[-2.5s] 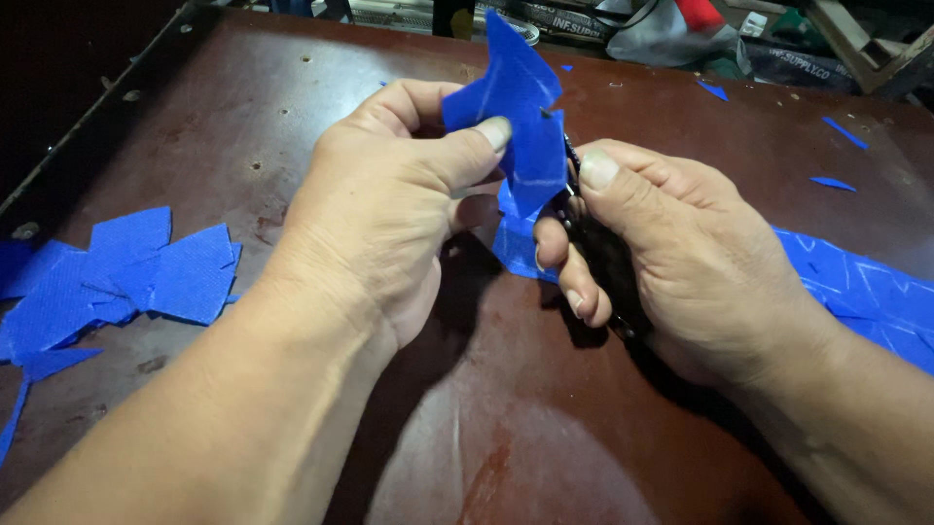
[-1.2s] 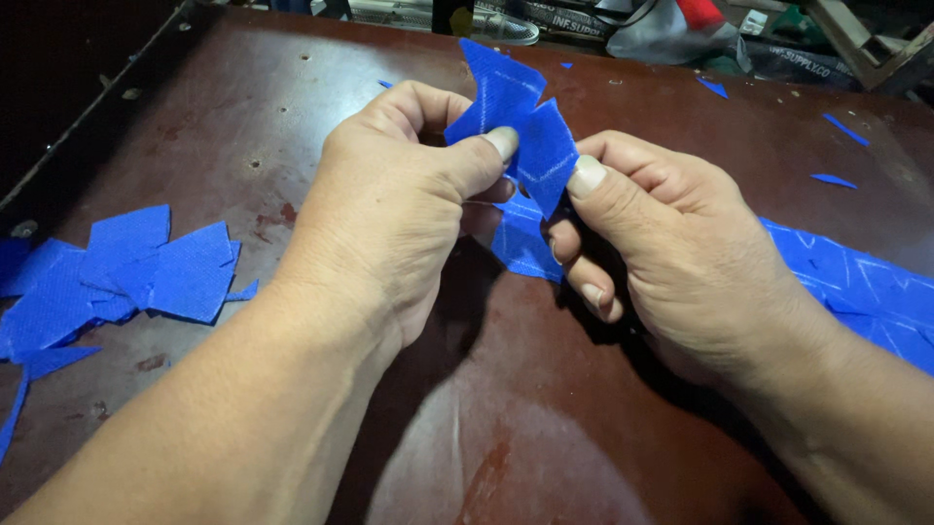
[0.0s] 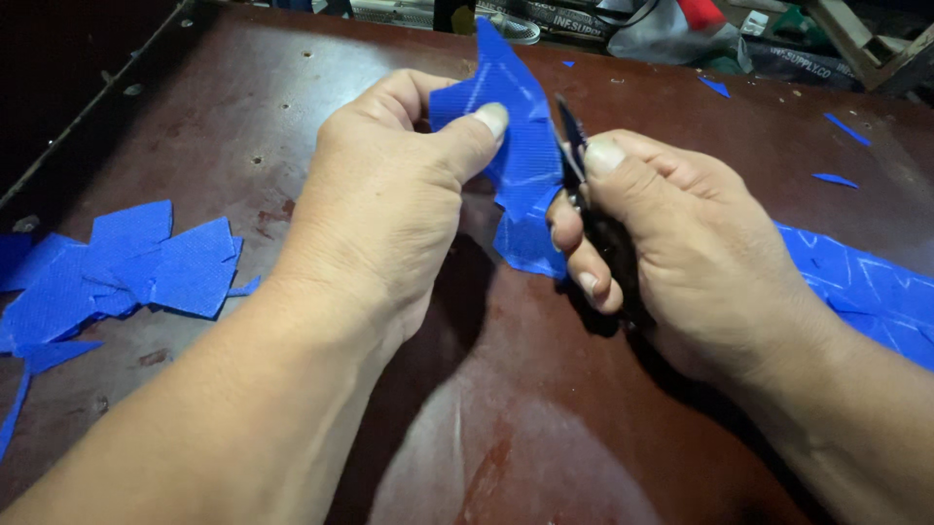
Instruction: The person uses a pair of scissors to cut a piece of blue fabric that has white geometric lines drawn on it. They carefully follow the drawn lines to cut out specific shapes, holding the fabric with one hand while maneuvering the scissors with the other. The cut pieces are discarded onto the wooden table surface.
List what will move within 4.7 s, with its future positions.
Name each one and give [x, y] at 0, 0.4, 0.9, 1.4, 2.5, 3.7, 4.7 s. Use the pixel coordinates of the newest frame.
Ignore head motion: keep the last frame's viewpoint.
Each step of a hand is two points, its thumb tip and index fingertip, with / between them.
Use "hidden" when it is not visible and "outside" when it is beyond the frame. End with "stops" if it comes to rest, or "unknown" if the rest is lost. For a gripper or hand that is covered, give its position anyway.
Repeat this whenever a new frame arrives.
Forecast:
black thread snip scissors: [595, 216] [610, 211] [615, 178] [626, 173] [647, 181] [650, 202] [589, 226]
blue fabric strip with white lines: [522, 160] [513, 162] [532, 186] [537, 188] [541, 181] [539, 172] [516, 178]
left hand: [503, 108]/[495, 111] [494, 136]/[489, 115] [515, 150]/[495, 145] [523, 160]/[513, 150] [507, 177]/[508, 152] [509, 155]/[499, 124] [510, 147]/[503, 111]
right hand: [582, 148]/[568, 208] [625, 116]/[546, 155] [548, 193]/[530, 147] [556, 194]/[560, 171] [565, 189]/[567, 148] [689, 101]/[603, 124] [569, 144]/[517, 222]

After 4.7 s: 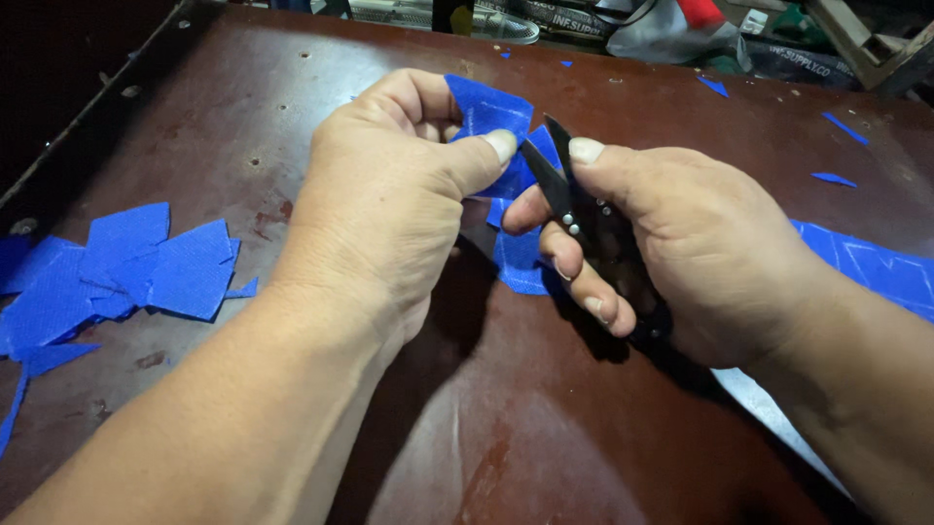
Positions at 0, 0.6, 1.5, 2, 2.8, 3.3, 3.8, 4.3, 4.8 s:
black thread snip scissors: [587, 226] [617, 213] [623, 170] [633, 182] [640, 177] [627, 199] [588, 219] [596, 232] [595, 239]
blue fabric strip with white lines: [514, 178] [526, 182] [530, 195] [536, 185] [551, 176] [537, 169] [523, 172] [526, 178] [525, 185]
left hand: [508, 148]/[500, 112] [518, 133]/[495, 101] [519, 147]/[509, 122] [532, 87]/[515, 115] [548, 128]/[523, 151] [518, 124]/[511, 142] [509, 102]/[496, 138] [507, 106]/[493, 145] [508, 110]/[492, 155]
right hand: [567, 144]/[515, 222] [598, 135]/[567, 215] [547, 164]/[556, 161] [554, 189]/[580, 168] [568, 159]/[591, 169] [653, 110]/[564, 137] [570, 136]/[556, 204] [562, 142]/[578, 208] [556, 150]/[576, 208]

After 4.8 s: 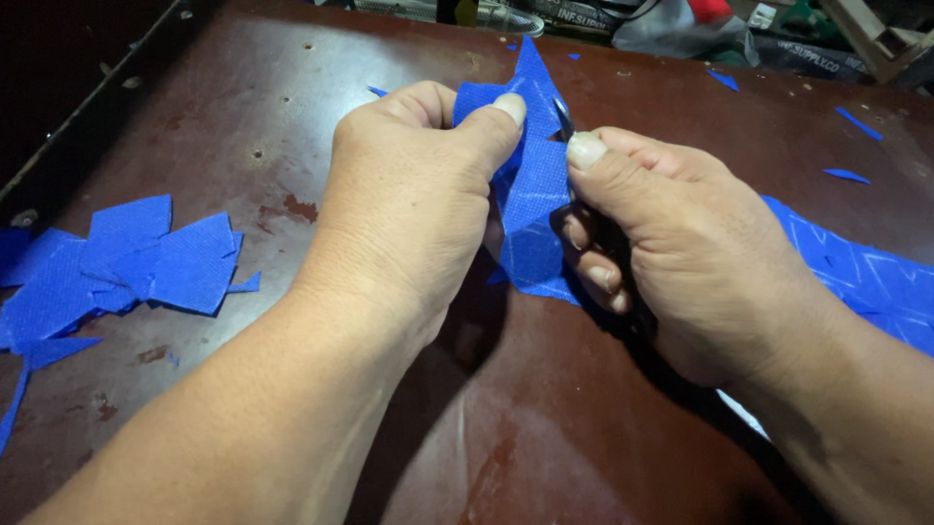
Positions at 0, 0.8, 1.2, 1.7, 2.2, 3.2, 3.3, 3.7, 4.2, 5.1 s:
blue fabric strip with white lines: [533, 178] [534, 180] [534, 178] [536, 177] [537, 179] [539, 181] [539, 183] [542, 186] [544, 190] [548, 200]
left hand: [515, 101]/[499, 147] [522, 99]/[507, 148] [525, 99]/[509, 148] [524, 104]/[505, 149] [528, 107]/[513, 150] [530, 113]/[508, 155] [531, 111]/[500, 159] [537, 118]/[511, 158] [540, 121]/[516, 159] [552, 124]/[512, 171]

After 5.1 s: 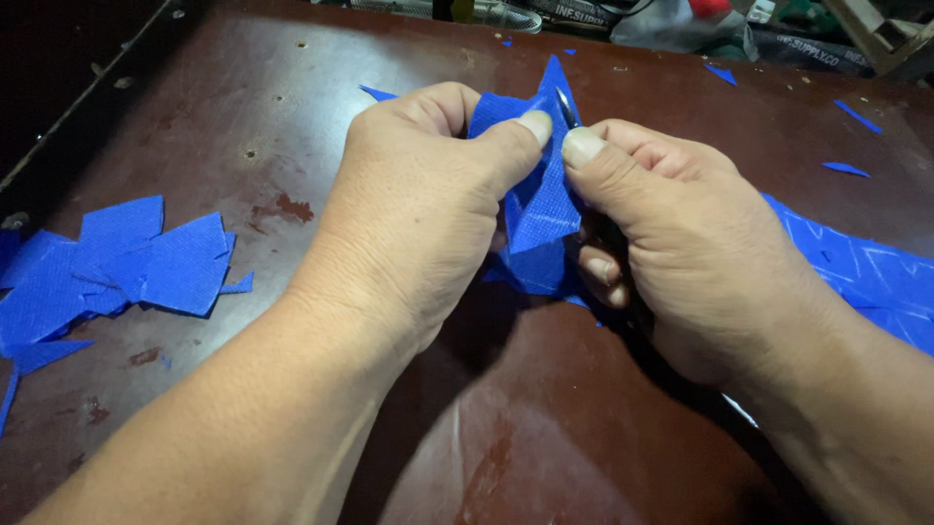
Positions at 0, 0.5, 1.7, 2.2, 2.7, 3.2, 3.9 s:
black thread snip scissors: [603, 230] [603, 228] [633, 192] [614, 194] [604, 223] [603, 225] [624, 196]
blue fabric strip with white lines: [541, 195] [545, 195] [539, 191] [535, 174] stops
left hand: [545, 118]/[505, 166] [550, 118]/[521, 164] [537, 121]/[506, 157] [531, 113]/[517, 140] [531, 99]/[516, 144] [529, 100]/[514, 145] [526, 106]/[508, 142]
right hand: [566, 135]/[589, 197] [562, 135]/[580, 189] [646, 92]/[584, 141] [626, 111]/[570, 149] [580, 130]/[583, 196] [574, 133]/[581, 198] [632, 112]/[577, 155]

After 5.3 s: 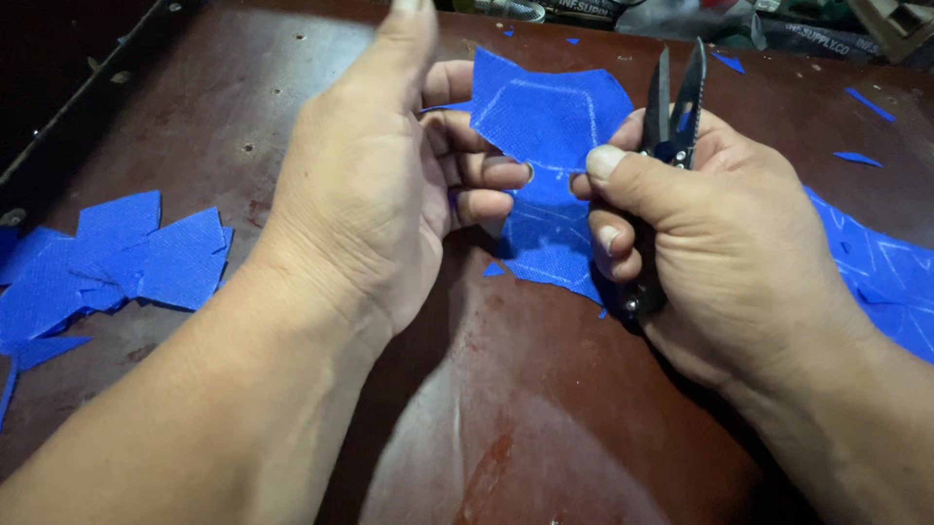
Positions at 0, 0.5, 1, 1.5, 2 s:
black thread snip scissors: [664, 157] [664, 157] [659, 161] [589, 209] [586, 216]
blue fabric strip with white lines: [552, 157] [551, 161] [564, 161] [518, 143] [517, 150]
left hand: outside/[494, 78] outside/[491, 94] [556, 135]/[521, 145] [498, 83]/[473, 94] [496, 82]/[474, 92]
right hand: [590, 158]/[624, 139] [589, 156]/[621, 140] [587, 158]/[618, 139] [580, 128]/[521, 170] [572, 130]/[527, 185]

